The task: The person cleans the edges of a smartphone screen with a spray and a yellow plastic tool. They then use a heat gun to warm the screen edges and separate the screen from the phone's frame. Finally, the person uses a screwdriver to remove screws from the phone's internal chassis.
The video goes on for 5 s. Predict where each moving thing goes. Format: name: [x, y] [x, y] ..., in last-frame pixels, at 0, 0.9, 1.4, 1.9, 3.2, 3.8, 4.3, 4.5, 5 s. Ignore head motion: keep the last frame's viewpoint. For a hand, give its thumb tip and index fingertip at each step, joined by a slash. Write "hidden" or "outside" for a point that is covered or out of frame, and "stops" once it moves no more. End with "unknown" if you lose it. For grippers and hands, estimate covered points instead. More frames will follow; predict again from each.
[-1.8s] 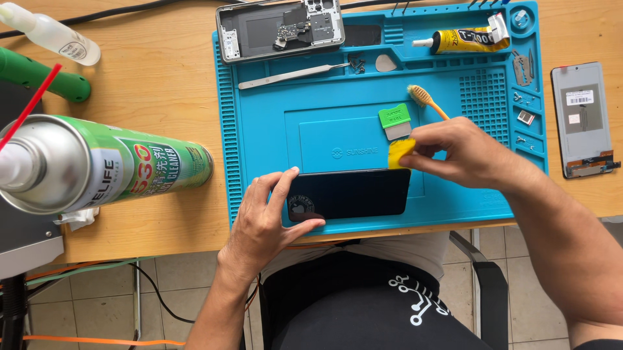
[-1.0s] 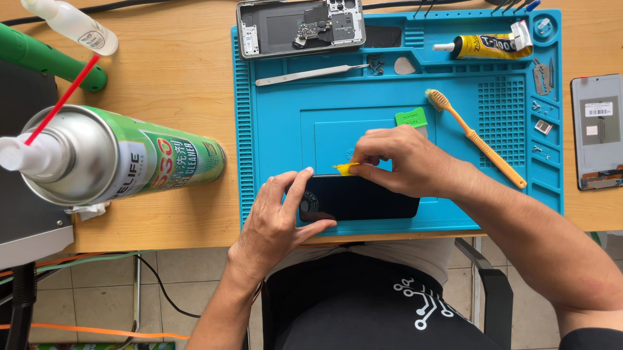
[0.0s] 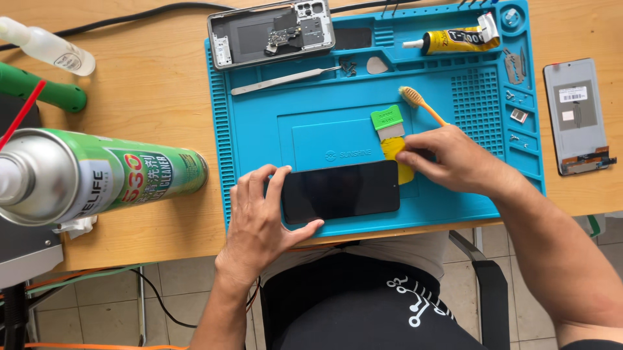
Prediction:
black smartphone: [342, 192] [369, 179] [393, 159] [409, 165] [389, 202] [387, 188] [385, 193] [383, 188] [381, 185]
yellow plastic pry card: [397, 158] [428, 173] [410, 134] [427, 154] [464, 241] [418, 143] [440, 153] stops
left hand: [321, 219]/[287, 168] [393, 193]/[379, 150] [425, 169]/[393, 137] [428, 170]/[394, 159] [420, 217]/[368, 224] [384, 208]/[372, 200] [367, 223]/[372, 206] [363, 220]/[370, 199] [342, 213]/[349, 186]
right hand: [398, 159]/[405, 168] [427, 176]/[451, 186] [453, 136]/[453, 156] [467, 155]/[465, 149] [446, 244]/[460, 233] [427, 151]/[424, 140] [422, 212]/[419, 220] [398, 215]/[414, 210] [367, 215]/[421, 200]

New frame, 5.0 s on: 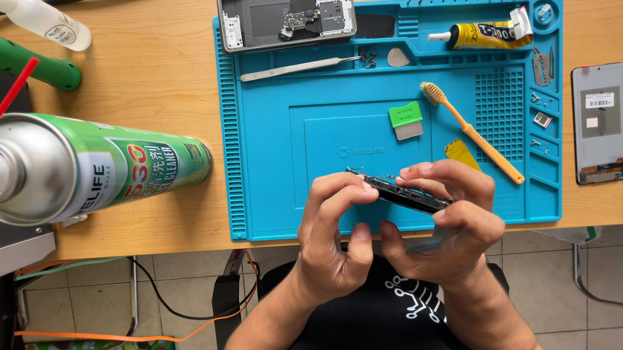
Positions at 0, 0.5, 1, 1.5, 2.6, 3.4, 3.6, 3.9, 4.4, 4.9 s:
black smartphone: [404, 194] [402, 203] [405, 206] [408, 218] [410, 210] [409, 213] [415, 201] [420, 176] [420, 169] [411, 169]
yellow plastic pry card: [461, 156] [461, 156] [461, 156] [461, 156] [462, 164] [475, 165] [517, 155] [595, 179] [558, 195] [485, 189]
left hand: [360, 222]/[369, 194] [358, 226]/[366, 209] [391, 224]/[369, 219] [374, 238]/[368, 246] [379, 227]/[368, 232] [379, 228]/[368, 234] [388, 209]/[372, 208] [392, 190]/[376, 180] [393, 184]/[377, 173] [393, 185]/[378, 174]
right hand: [385, 224]/[449, 214] [384, 233]/[446, 230] [398, 224]/[452, 239] [495, 195]/[518, 170] [446, 171]/[454, 147] [475, 160]/[463, 138] [523, 145]/[529, 143] outside/[579, 162] [551, 195]/[583, 199] [470, 192]/[506, 191]

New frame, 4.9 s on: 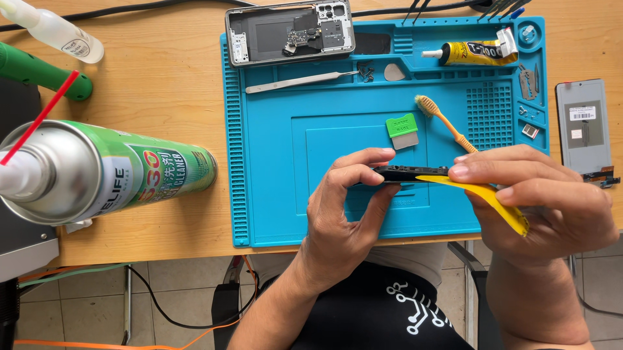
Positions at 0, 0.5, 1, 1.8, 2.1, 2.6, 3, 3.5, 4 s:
black smartphone: [409, 174] [411, 176] [420, 172] [367, 190] [371, 201] [364, 195] [366, 209] [348, 209] [351, 203]
yellow plastic pry card: [477, 192] [467, 191] [511, 164] [460, 167] [460, 196] [442, 196] [423, 216] [368, 210] [371, 196]
left hand: [393, 189]/[378, 178] [400, 191]/[383, 180] [440, 180]/[413, 144] [396, 180]/[409, 159] [411, 201]/[422, 182] [366, 214]/[341, 167] [371, 215]/[343, 202] [364, 219]/[345, 202] [363, 207]/[344, 182]
right hand: [464, 196]/[497, 195] [442, 181]/[456, 178] [464, 156]/[479, 151] [443, 175]/[446, 169] [442, 192]/[445, 189] [432, 200]/[437, 194] [412, 213]/[414, 206] [368, 201]/[371, 208] [376, 186]/[384, 193]

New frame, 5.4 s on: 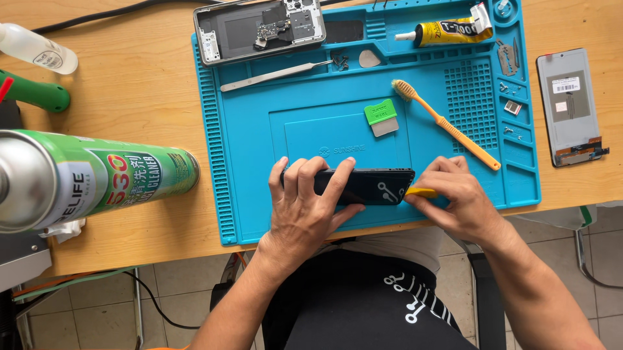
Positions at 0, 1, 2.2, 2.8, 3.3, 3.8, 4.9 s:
black smartphone: [352, 187] [369, 162] [374, 155] [375, 148] [334, 139] [321, 152] [360, 157]
yellow plastic pry card: [422, 192] [426, 185] hidden hidden [375, 133] [423, 135] [423, 135]
left hand: [355, 207]/[349, 163] [396, 178]/[367, 126] [373, 171]/[402, 157] [385, 157]/[402, 145] [323, 130]/[319, 122] [323, 176]/[327, 137] unknown
right hand: [405, 196]/[410, 201] [412, 187]/[417, 192] [403, 165]/[407, 169] [390, 172]/[400, 189] [346, 176]/[356, 127] [328, 203]/[333, 115] [369, 188]/[362, 128]

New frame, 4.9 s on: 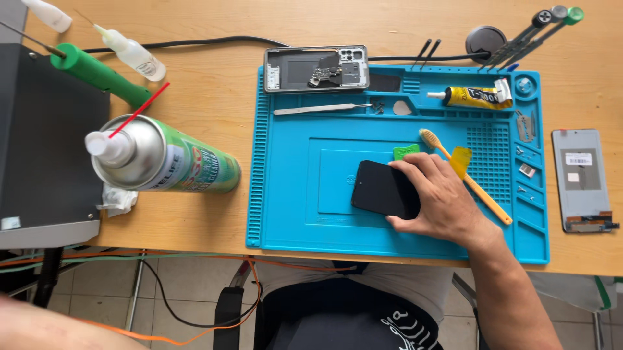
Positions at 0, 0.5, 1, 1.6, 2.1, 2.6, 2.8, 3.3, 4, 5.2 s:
black smartphone: [387, 190] [391, 192] [395, 196] [369, 211] [383, 208] [381, 207] [384, 208] [377, 208] stops
yellow plastic pry card: [459, 162] [459, 162] [459, 162] [459, 162] [432, 165] [474, 146] [471, 93] [424, 90] stops
right hand: [392, 219]/[393, 165] [391, 222]/[396, 164] [394, 225]/[397, 168] [382, 235]/[375, 179] [431, 167]/[426, 138] [475, 147]/[490, 132] [477, 93]/[493, 70] [380, 239]/[378, 181] [376, 234]/[386, 186] [376, 234]/[380, 183]

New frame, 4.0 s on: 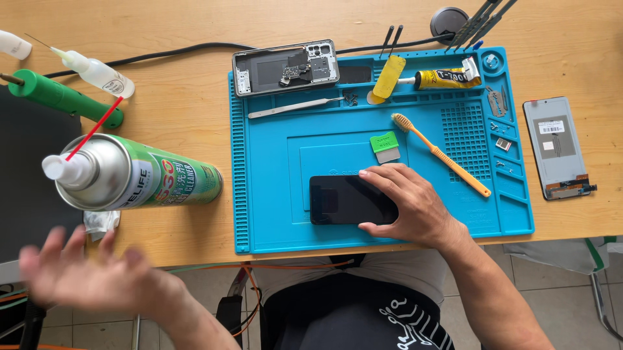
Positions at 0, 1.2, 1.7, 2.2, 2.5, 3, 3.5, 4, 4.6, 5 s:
black smartphone: [356, 199] [354, 198] [353, 197] [354, 198] [358, 199] [348, 190] [375, 203] [391, 200] [385, 195] [363, 195]
gray heat gun: hidden hidden hidden [221, 276] [293, 220] [237, 243] [253, 242] [250, 254] [254, 245] [270, 209]
right hand: [358, 223]/[360, 173] [359, 223]/[354, 172] [360, 222]/[354, 172] [359, 223]/[357, 171] [360, 223]/[353, 171] [354, 220]/[351, 153] [369, 202]/[372, 146] [403, 171]/[353, 184] [428, 219]/[399, 156] [420, 199]/[426, 158]

